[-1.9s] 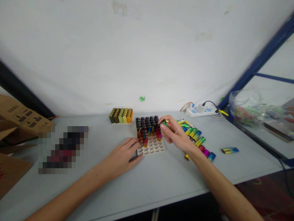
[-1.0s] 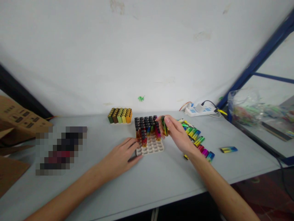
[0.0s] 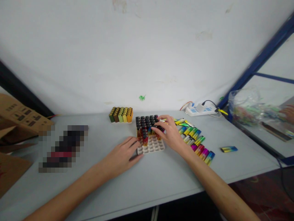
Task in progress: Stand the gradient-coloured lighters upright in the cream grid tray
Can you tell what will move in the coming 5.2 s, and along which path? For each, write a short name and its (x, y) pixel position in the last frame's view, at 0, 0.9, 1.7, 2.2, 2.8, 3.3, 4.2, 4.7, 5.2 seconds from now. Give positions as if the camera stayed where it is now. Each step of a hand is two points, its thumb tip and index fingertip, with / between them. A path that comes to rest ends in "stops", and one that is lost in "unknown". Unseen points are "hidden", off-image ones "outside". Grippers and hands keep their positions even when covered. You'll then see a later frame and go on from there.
green-gold gradient lighter: hidden (182, 123) (178, 120) (168, 127) (170, 124) (171, 123) (155, 131) stops
right hand: (153, 129)/(153, 127) (181, 127)/(181, 126) (183, 116)/(181, 113) (168, 122)/(164, 119) (166, 122)/(172, 132) (168, 119)/(166, 126) (157, 134)/(154, 131) (153, 133)/(151, 131) (173, 112)/(170, 110)

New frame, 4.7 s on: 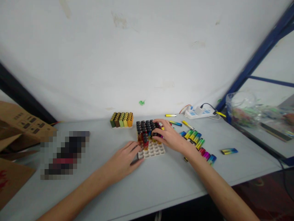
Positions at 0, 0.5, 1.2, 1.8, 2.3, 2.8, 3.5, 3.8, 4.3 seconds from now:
silver-gold gradient lighter: (171, 115) (170, 115) (174, 117) (171, 118) (168, 124) (168, 123) (139, 140) stops
left hand: (142, 158)/(143, 153) (142, 157)/(143, 152) (141, 157)/(142, 153) (141, 157)/(142, 152) (141, 158)/(143, 152) (141, 158)/(143, 152) (141, 159)/(140, 158) stops
right hand: (154, 137)/(152, 135) (173, 116)/(170, 114) (173, 119)/(172, 115) (173, 114)/(169, 115) (165, 122)/(172, 132) (165, 120)/(164, 124) (137, 139)/(140, 137) (137, 139)/(139, 136) (156, 120)/(154, 122)

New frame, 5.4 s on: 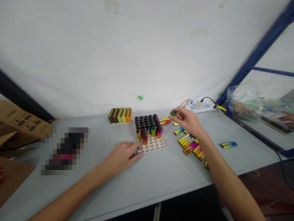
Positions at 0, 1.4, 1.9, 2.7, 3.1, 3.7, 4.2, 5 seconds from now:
green-gold gradient lighter: (173, 114) (168, 119) (161, 127) (155, 131) stops
blue-gold gradient lighter: (177, 123) (177, 123) (177, 123) (177, 123) (177, 123) (180, 121) (176, 117) (170, 126)
right hand: (169, 117)/(170, 115) (168, 111)/(163, 121) (161, 119)/(161, 120) (155, 132)/(152, 124) (186, 121)/(183, 121) (180, 123)/(178, 122) (177, 114)/(175, 111) (167, 122)/(170, 131)

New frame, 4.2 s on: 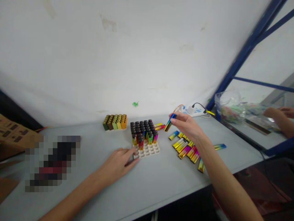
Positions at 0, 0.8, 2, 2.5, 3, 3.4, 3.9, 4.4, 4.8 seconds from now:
blue-gold gradient lighter: (170, 123) (165, 131) (151, 126) (147, 136) stops
right hand: (170, 120)/(169, 117) (162, 128)/(165, 137) (150, 123)/(150, 120) (144, 135)/(142, 132) (144, 134)/(144, 131) (145, 135)/(145, 134) (182, 125)/(178, 124) (217, 151)/(210, 145) (211, 137)/(211, 137)

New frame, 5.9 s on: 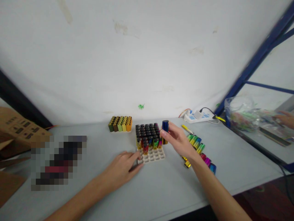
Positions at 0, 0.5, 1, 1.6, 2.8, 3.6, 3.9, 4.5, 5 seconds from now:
blue-gold gradient lighter: (165, 131) (166, 135) (164, 143) (158, 140) (151, 144) stops
red-gold gradient lighter: (201, 161) (201, 161) (201, 161) (201, 161) (201, 161) (201, 161) (201, 161) (199, 158) (193, 152)
right hand: (161, 132)/(160, 135) (163, 129)/(166, 143) (159, 133)/(164, 145) (158, 142)/(154, 137) (149, 146)/(151, 138) (203, 158)/(196, 152) (213, 179)/(207, 166) (199, 156)/(203, 153) (190, 152)/(197, 146)

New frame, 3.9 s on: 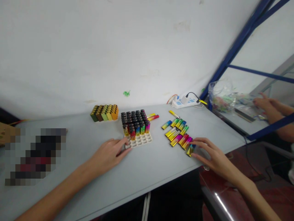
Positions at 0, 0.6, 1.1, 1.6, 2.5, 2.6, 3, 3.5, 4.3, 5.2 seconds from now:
red-gold gradient lighter: (183, 141) (182, 138) (176, 134) (155, 124) (148, 122) (148, 122) (142, 126) (133, 136) stops
right hand: (193, 154)/(189, 144) (183, 137)/(187, 134) (175, 134)/(181, 129) (156, 118)/(152, 118) unknown

